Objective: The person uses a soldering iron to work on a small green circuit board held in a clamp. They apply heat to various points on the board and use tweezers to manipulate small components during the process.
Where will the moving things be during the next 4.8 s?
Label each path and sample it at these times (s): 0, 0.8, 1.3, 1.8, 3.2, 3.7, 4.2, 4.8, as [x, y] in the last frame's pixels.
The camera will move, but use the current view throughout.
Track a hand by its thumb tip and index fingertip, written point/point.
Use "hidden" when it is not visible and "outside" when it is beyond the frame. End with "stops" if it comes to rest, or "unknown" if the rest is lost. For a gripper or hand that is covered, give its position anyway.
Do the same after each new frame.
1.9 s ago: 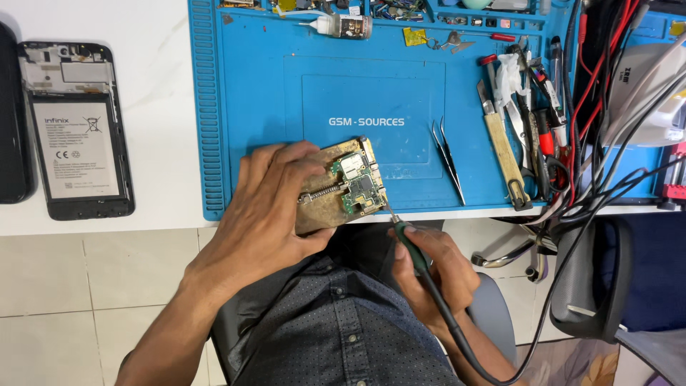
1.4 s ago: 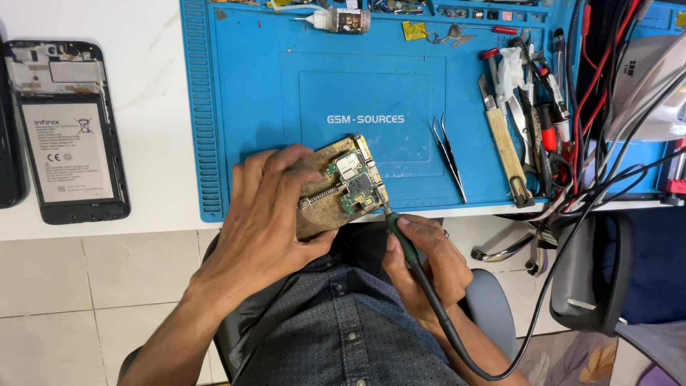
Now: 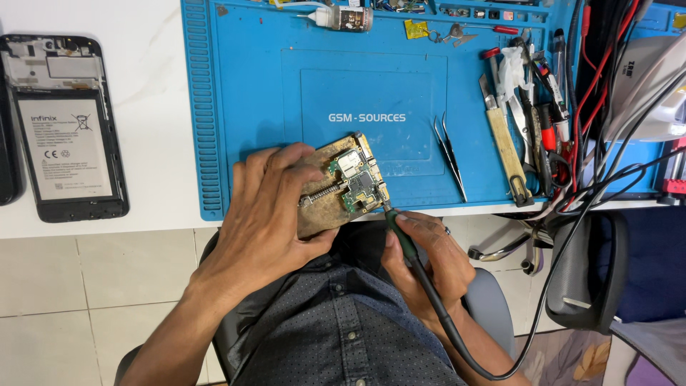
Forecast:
green-handled soldering iron: [406, 243] [408, 246] [408, 243] [411, 247] [412, 244] [414, 249] [417, 252] [416, 257]
right hand: [390, 249]/[401, 232] [392, 251]/[402, 234] [392, 248]/[401, 231] [394, 251]/[404, 234] [397, 246]/[404, 232] [396, 252]/[407, 239] [402, 256]/[411, 243] [401, 260]/[409, 246]

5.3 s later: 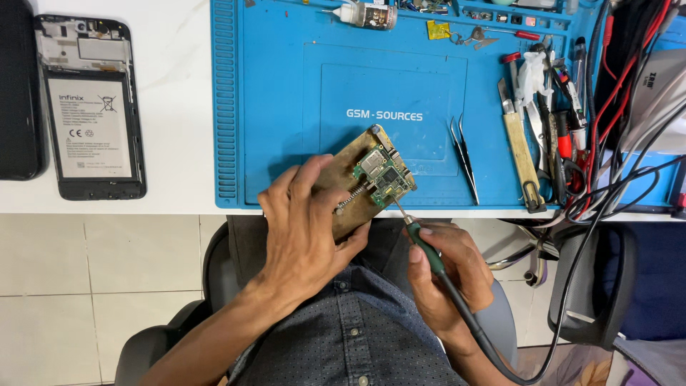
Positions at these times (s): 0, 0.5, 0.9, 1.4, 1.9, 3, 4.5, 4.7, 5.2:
green-handled soldering iron: [431, 253] [410, 255] [407, 251] [408, 250] [409, 250] [413, 245] stops
right hand: [416, 257]/[423, 242] [394, 259]/[402, 244] [390, 251]/[399, 238] [392, 253]/[399, 238] [395, 254]/[399, 238] [399, 250]/[403, 234] [400, 249]/[404, 236] stops

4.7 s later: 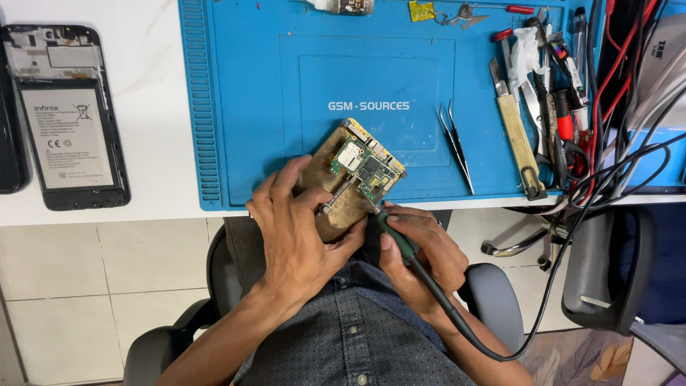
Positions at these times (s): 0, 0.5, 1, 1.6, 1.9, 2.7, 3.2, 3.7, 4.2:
green-handled soldering iron: [402, 242] [404, 242] [405, 242] [412, 248] [419, 244] [415, 238] [417, 238] [417, 237] [425, 239]
right hand: [386, 246]/[390, 232] [390, 247]/[394, 232] [390, 246]/[394, 232] [396, 249]/[400, 235] [407, 247]/[411, 232] [402, 239]/[407, 225] [402, 240]/[407, 226] [404, 238]/[407, 225] [410, 239]/[418, 226]

